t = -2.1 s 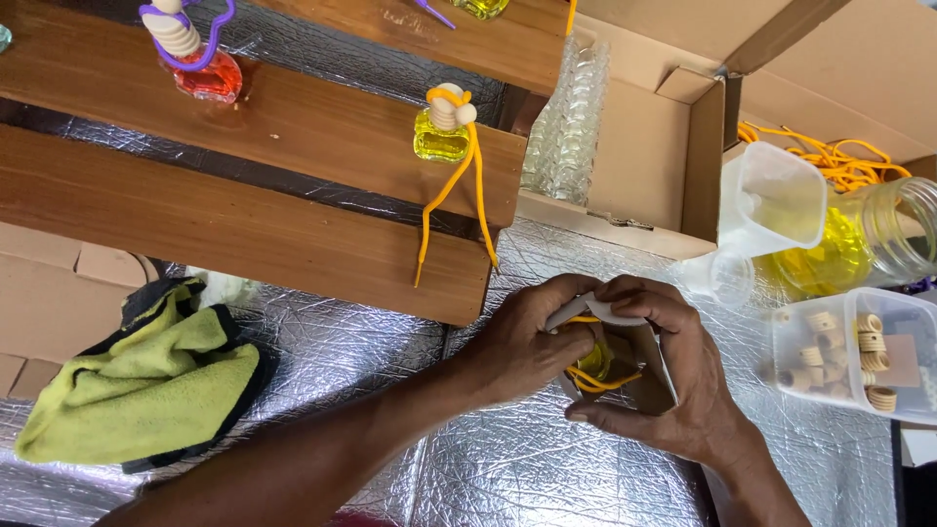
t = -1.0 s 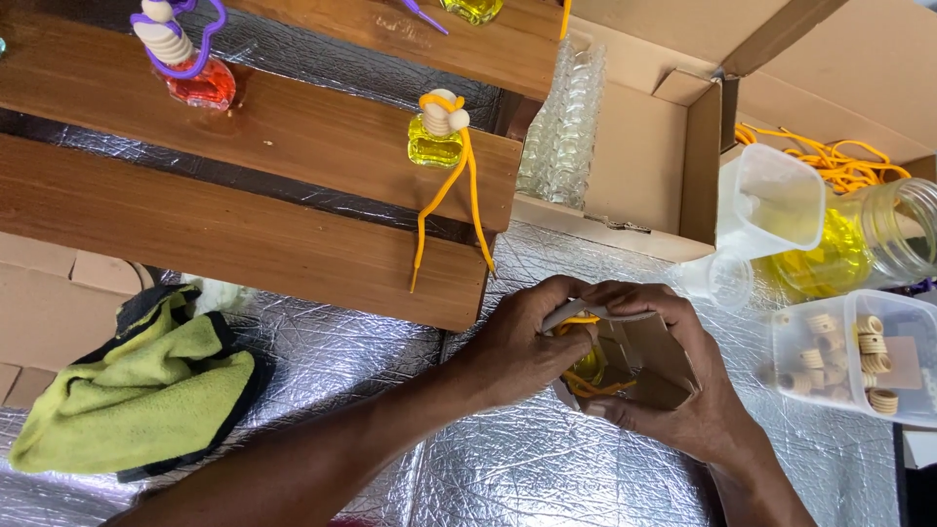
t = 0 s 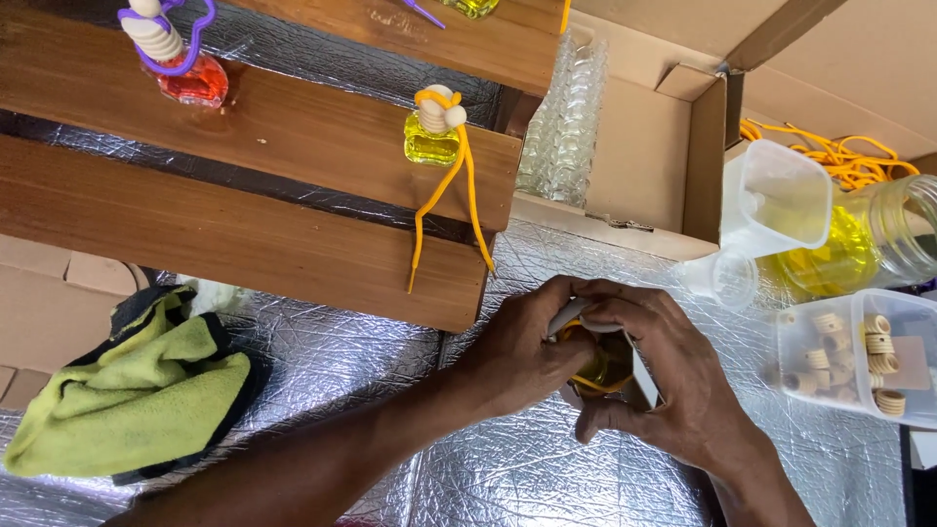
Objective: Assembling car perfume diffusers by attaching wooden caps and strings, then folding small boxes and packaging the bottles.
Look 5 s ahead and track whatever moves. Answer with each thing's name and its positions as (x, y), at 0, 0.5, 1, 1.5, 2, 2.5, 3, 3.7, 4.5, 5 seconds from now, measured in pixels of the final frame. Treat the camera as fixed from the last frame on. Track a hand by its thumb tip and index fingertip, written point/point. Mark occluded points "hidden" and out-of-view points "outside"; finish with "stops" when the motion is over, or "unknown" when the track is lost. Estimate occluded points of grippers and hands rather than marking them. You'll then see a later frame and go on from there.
small white cardboard box: (609, 359) (607, 353) (624, 328) (622, 336) (626, 336) (648, 323) (656, 323) (603, 330) (644, 334) (627, 325)
yellow diffuser bottle with orange string: (590, 362) (600, 352) (610, 342) (622, 331) (624, 334) (631, 337) (633, 339) hidden hidden hidden
left hand: (582, 348)/(604, 306) (604, 369)/(626, 273) (600, 320)/(613, 241) (607, 333)/(626, 260) (613, 342)/(634, 265) (616, 337)/(639, 262) (620, 341)/(646, 267) (610, 340)/(610, 250) (633, 371)/(608, 258) (621, 349)/(612, 267)
right hand: (568, 433)/(588, 321) (574, 452)/(579, 281) (697, 406)/(620, 287) (646, 406)/(641, 283) (688, 392)/(648, 279) (736, 359)/(705, 250) (758, 355)/(720, 248) (578, 418)/(614, 299) (657, 371)/(649, 302) (663, 351)/(640, 295)

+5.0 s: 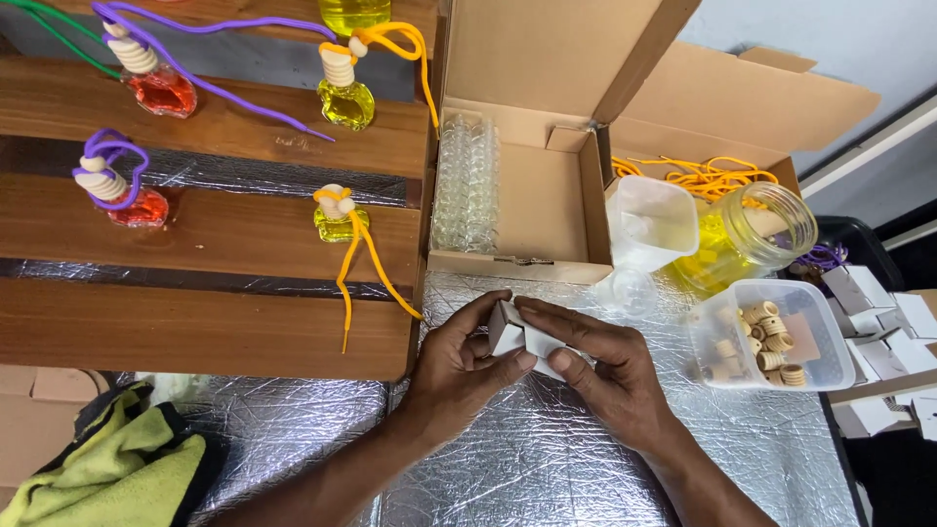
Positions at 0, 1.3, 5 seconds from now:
left hand: (526, 363)/(517, 296) (532, 364)/(529, 297) (553, 388)/(571, 361)

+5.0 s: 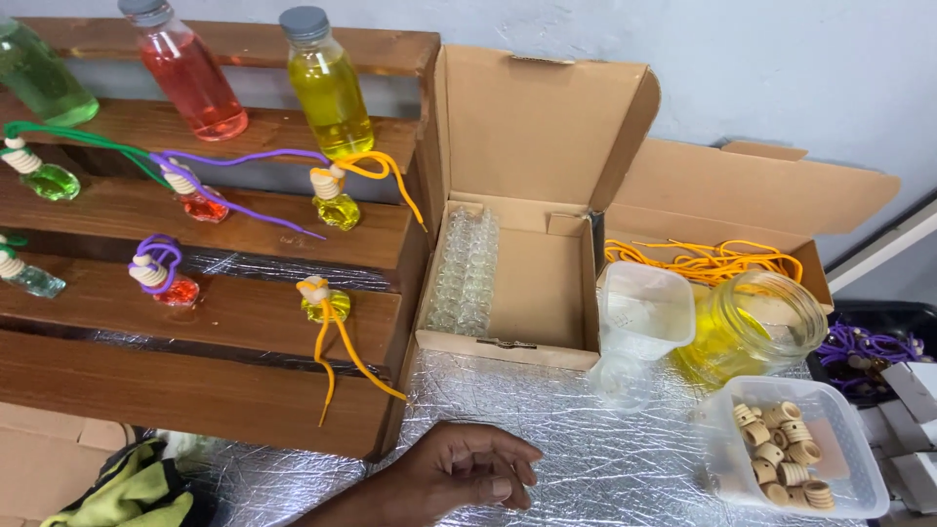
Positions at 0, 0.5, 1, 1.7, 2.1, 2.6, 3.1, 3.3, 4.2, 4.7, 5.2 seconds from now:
small empty clear glass bottle: hidden hidden hidden (479, 330) (513, 279) (503, 229) (473, 228) stops
small empty clear glass bottle: hidden hidden hidden hidden hidden hidden (455, 303) (459, 310) (517, 233) (479, 239) (479, 239)
small empty clear glass bottle: hidden hidden hidden hidden hidden hidden hidden hidden hidden (456, 315) (500, 283)
left hand: (512, 488)/(537, 460) (511, 496)/(539, 467) (507, 515)/(532, 500) stops

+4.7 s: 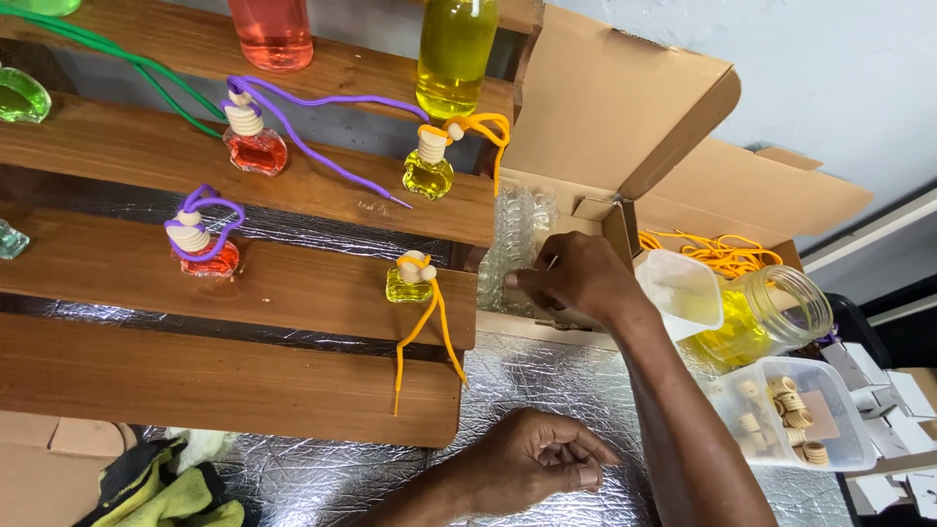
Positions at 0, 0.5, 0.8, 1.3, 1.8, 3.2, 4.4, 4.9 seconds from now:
small empty clear glass bottle: (518, 288) (556, 257) (543, 227) stops
small empty clear glass bottle: hidden (518, 309) (518, 309) (518, 309) (518, 309) (518, 309) (520, 296) (564, 252)
right hand: (507, 274)/(550, 293) (559, 255)/(580, 278) (542, 228)/(567, 249) (575, 260)/(539, 242) (564, 255)/(525, 233) (555, 236)/(524, 191) (530, 304)/(522, 308) (590, 248)/(588, 255)

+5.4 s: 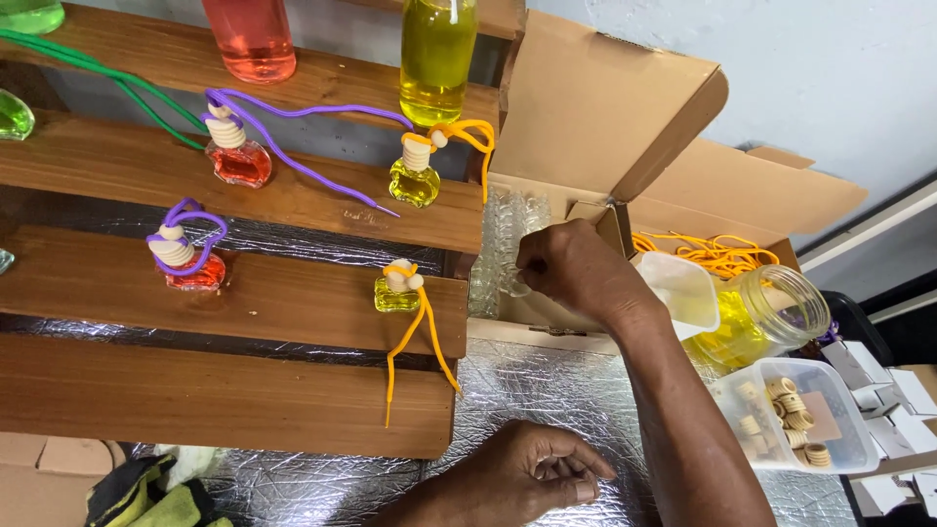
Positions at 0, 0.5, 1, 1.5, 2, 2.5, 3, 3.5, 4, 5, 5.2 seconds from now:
small empty clear glass bottle: (483, 307) (483, 307) (484, 303) (547, 248) (537, 241) stops
small empty clear glass bottle: hidden hidden hidden (482, 300) (482, 300) (488, 293) (547, 254) stops
right hand: (539, 274)/(525, 283) (524, 254)/(536, 261) (502, 307)/(500, 309) (569, 244)/(562, 240) (546, 237)/(541, 223) (502, 291)/(512, 288) (567, 244)/(557, 240) (576, 229)/(561, 223) (587, 241)/(551, 233) (581, 229)/(549, 202) (578, 229)/(548, 201)

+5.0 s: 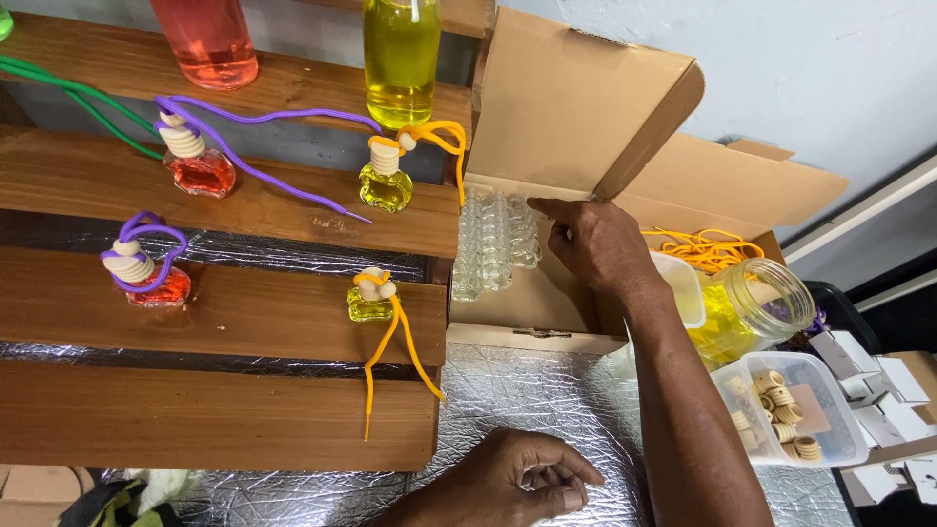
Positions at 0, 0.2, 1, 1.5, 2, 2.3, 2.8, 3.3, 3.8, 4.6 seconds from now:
small empty clear glass bottle: (464, 291) (464, 291) (464, 291) (466, 288) (546, 253) (529, 268) (524, 268) (524, 268) (524, 268) hidden
right hand: (565, 230)/(533, 203) (563, 229)/(532, 201) (488, 285)/(481, 278) (484, 296)/(484, 283) (570, 252)/(565, 241) (546, 265)/(539, 255) (536, 291)/(538, 229) (537, 291)/(544, 229) (579, 251)/(580, 191) (496, 312)/(465, 295)

